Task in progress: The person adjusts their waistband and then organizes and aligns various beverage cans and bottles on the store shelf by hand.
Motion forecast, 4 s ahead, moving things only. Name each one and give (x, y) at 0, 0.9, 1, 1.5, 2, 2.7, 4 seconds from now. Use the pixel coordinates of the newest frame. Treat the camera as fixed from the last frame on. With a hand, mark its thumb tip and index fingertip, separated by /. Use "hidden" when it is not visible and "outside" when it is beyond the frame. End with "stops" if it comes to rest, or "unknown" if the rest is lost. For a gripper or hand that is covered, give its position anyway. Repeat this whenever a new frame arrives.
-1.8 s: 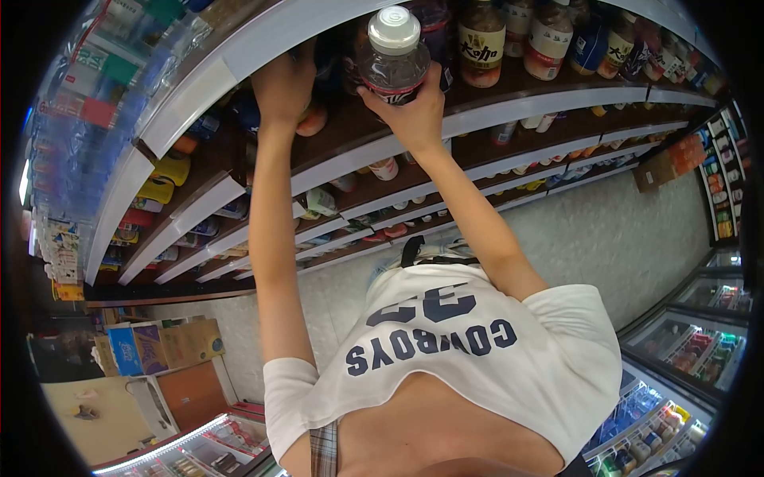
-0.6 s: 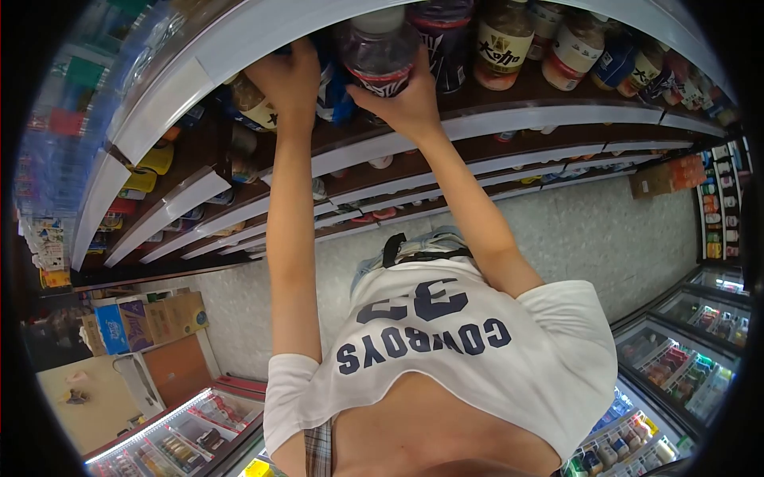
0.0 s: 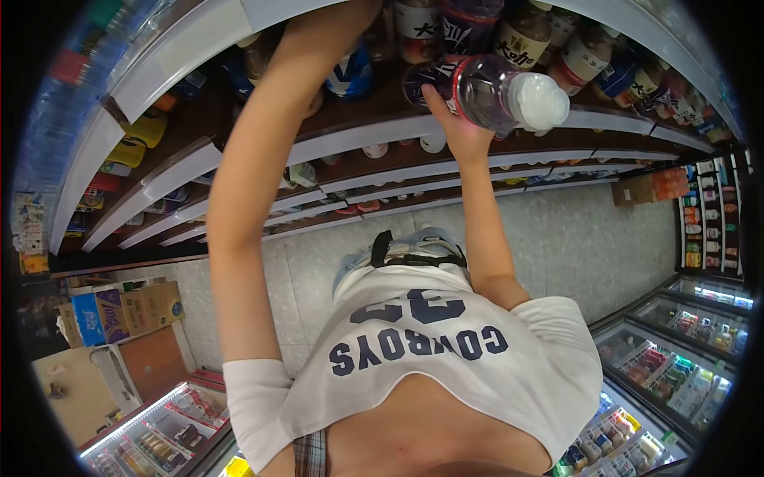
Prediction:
purple drink bottle with white cap: (477, 91) (474, 80) (476, 77) (477, 78) (456, 73) (307, 65) (292, 76)
bright blue drink bottle: (349, 69) (349, 69) (349, 69) (349, 69) (353, 31) (229, 92) (242, 100)
coffee bottle with yellow label: (259, 60) (259, 60) (259, 60) (292, 52) (299, 39) hidden (322, 34)
left hand: (349, 5)/outside (330, 17)/(311, 4) (352, 40)/(319, 30) (324, 65)/(293, 70) (388, 49)/(319, 32) (262, 112)/(200, 103) (394, 71)/(350, 54)
right hand: (417, 89)/(443, 71) (415, 103)/(430, 74) (418, 97)/(432, 67) (420, 95)/(432, 58) (399, 88)/(420, 54) (280, 92)/(319, 40) outside

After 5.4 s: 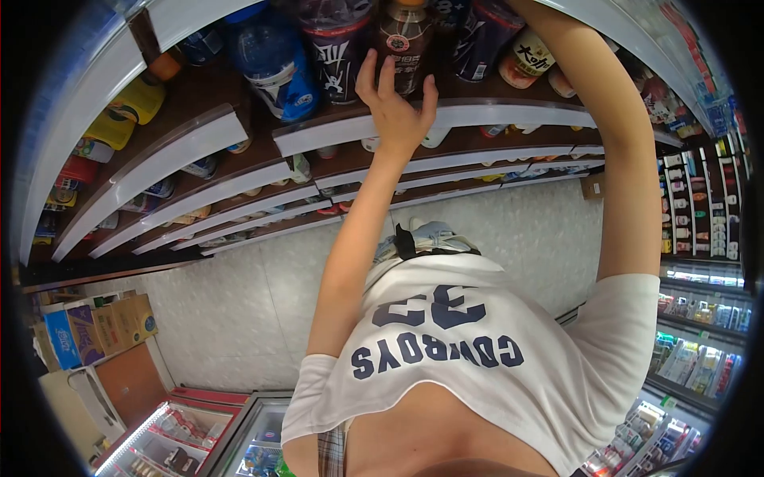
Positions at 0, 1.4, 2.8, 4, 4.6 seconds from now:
purple drink bottle with white cap: (482, 41) (490, 38) (400, 37) (400, 38) (489, 40)
brown bottle with orange cap: (405, 48) (459, 31) (527, 30) (504, 27) (550, 59)
left hand: (431, 80)/(387, 56) (446, 70)/(421, 45) (413, 75)/(375, 66) (424, 82)/(380, 65) (491, 74)/(461, 49)
right hand: (493, 5)/outside (473, 64)/(500, 40) (517, 68)/(530, 56) (499, 12)/outside (541, 66)/(563, 35)

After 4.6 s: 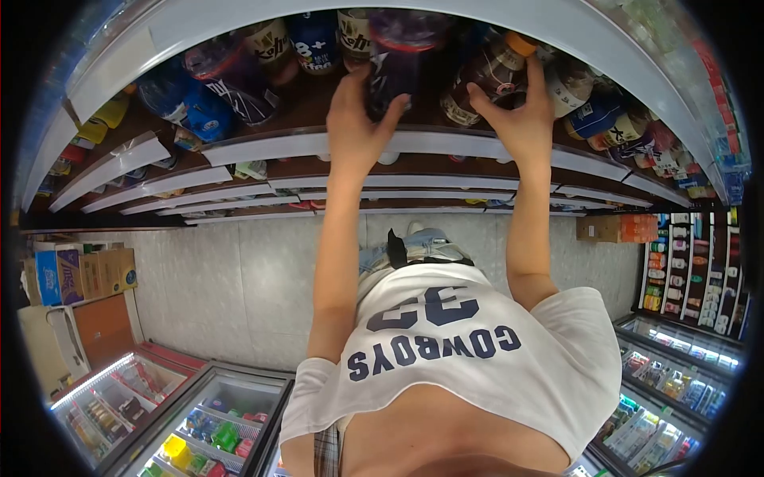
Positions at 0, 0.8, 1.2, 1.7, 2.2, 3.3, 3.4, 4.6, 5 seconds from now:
purple drink bottle with white cap: (400, 57) (437, 49) (437, 49) (437, 49) (366, 51) (348, 55) (350, 56) (355, 67) (426, 49)
coffee bottle with white and red label: hidden hidden hidden hidden (442, 28) (474, 81) stops
coffee bottle with white and red label: (529, 64) (529, 64) hidden hidden hidden hidden hidden (545, 42) (530, 65)
brown bottle with orange cap: (487, 79) (307, 58) (286, 64) stops
bright blue drink bottle: hidden (498, 56) (492, 56) (484, 67) (446, 33) stops
left hand: (405, 97)/(370, 68) (343, 97)/(288, 92) (314, 88)/(274, 83) (441, 89)/(403, 55) (413, 75)/(334, 42) (392, 79)/(317, 56) (391, 81)/(316, 55) (370, 87)/(325, 71) (430, 80)/(391, 46)
right hand: (467, 88)/(512, 47) (316, 78)/(343, 25) (464, 41)/(482, 25) outside (459, 12)/outside (513, 43)/(537, 28) (537, 56)/(538, 46) (519, 23)/(471, 24) (470, 106)/(491, 58)

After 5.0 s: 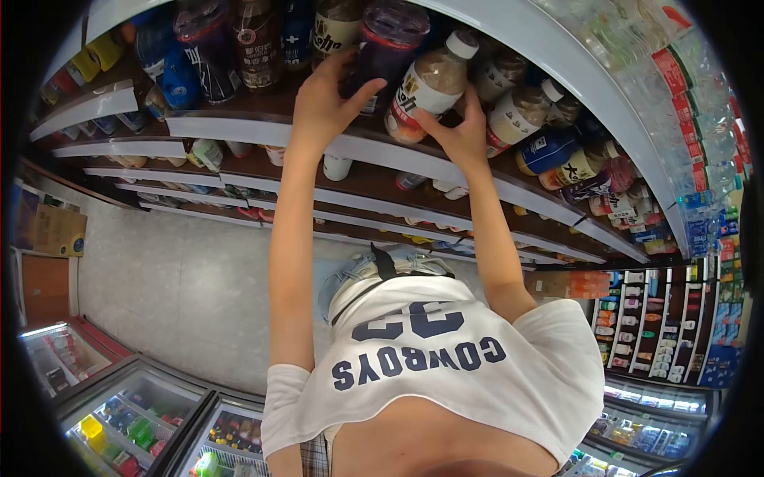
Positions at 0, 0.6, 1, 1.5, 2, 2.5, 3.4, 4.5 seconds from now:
purple drink bottle with white cap: (382, 54) (427, 69) (427, 69) (427, 69) (427, 69) (432, 68) (440, 68) (390, 56)
coffee bottle with white and red label: (427, 92) (446, 102) (378, 64) (377, 56) (378, 56) (379, 55) (388, 83) (447, 76)
coffee bottle with white and red label: (519, 117) (519, 117) (519, 117) (508, 116) (360, 61) (305, 52) stops
coffee bottle with white and red label: (497, 76) (497, 76) (497, 76) (497, 76) (497, 76) (497, 76) (497, 76) (489, 97)
left hand: (381, 84)/(353, 49) (385, 97)/(380, 79) (308, 93)/(306, 87) (311, 104)/(309, 104) (308, 107)/(300, 90) (312, 98)/(287, 76) (401, 123)/(365, 73) (442, 106)/(432, 87)
right hand: (414, 115)/(447, 75) (422, 126)/(463, 87) (364, 75)/(418, 61) (483, 117)/(532, 129) (324, 91)/(396, 68) (375, 25)/(421, 9) (424, 78)/(445, 57) (479, 70)/(508, 68)

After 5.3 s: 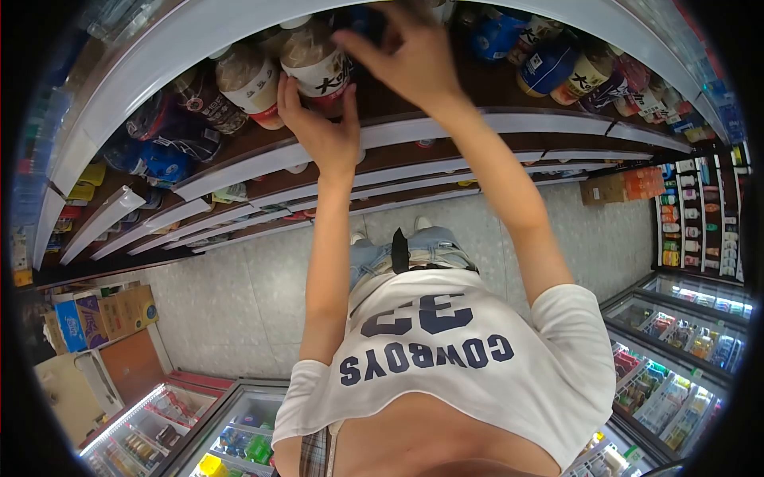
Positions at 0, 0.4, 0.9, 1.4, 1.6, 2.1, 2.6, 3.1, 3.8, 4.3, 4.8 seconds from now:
coffee bottle with white and red label: (318, 67) (312, 65) (319, 67) (325, 71) (325, 71) (325, 71) (325, 71) (325, 71) (354, 61) (397, 36) (397, 36)
coffee bottle with white and red label: (439, 12) (420, 32) (452, 41) (455, 31) stops
brown bottle with orange cap: hidden hidden (400, 18) (408, 41) (399, 57) (399, 57) (403, 62) (403, 62) (450, 62) (468, 62) (302, 63)
left hand: (356, 89)/(294, 76) (347, 84)/(283, 77) (358, 86)/(299, 85) (378, 108)/(335, 107) (425, 85)/(367, 74) (412, 106)/(365, 83) (389, 122)/(377, 102) (344, 136)/(331, 127) (367, 99)/(333, 79) (374, 76)/(363, 71) (280, 112)/(241, 124)
right hand: (346, 35)/outside outside outside outside (392, 6)/outside outside outside (445, 15)/(458, 15) (432, 83)/(453, 52) (447, 93)/(469, 62) (294, 105)/(328, 49)

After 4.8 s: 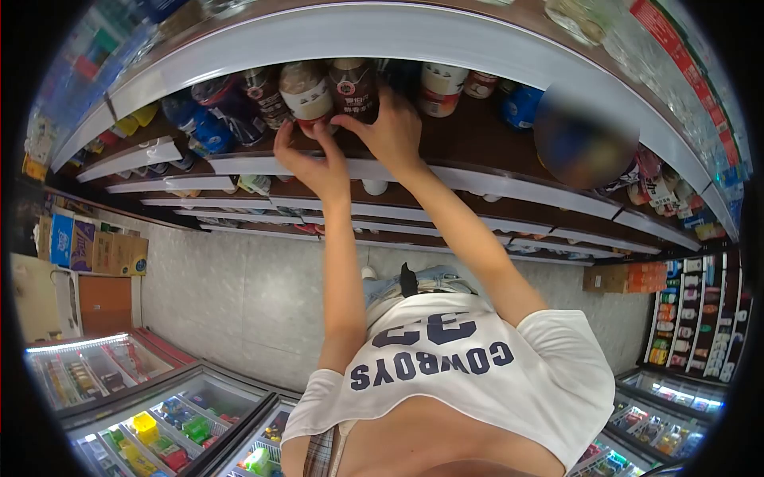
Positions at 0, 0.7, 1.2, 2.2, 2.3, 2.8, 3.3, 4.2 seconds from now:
bottle with navy blue label: (557, 150) (557, 150) (557, 150) (509, 128) (470, 121) (452, 110) (426, 109) (420, 102)
bright blue drink bottle: (521, 105) (521, 105) (521, 105) (521, 105) (521, 105) (524, 97) (501, 117) (473, 105)
left hand: (324, 125)/(288, 124) (374, 113)/(288, 106) (362, 119)/(296, 110) (505, 167)/(477, 125) (491, 154)/(450, 117) (469, 132)/(423, 106) (457, 128)/(400, 119) (492, 151)/(453, 123)
right hand: (337, 123)/(378, 84) (452, 151)/(456, 144) (553, 193)/(560, 193) (500, 147)/(531, 125) (512, 135)/(531, 118) (549, 69)/(561, 46) (528, 90)/(540, 48) unknown

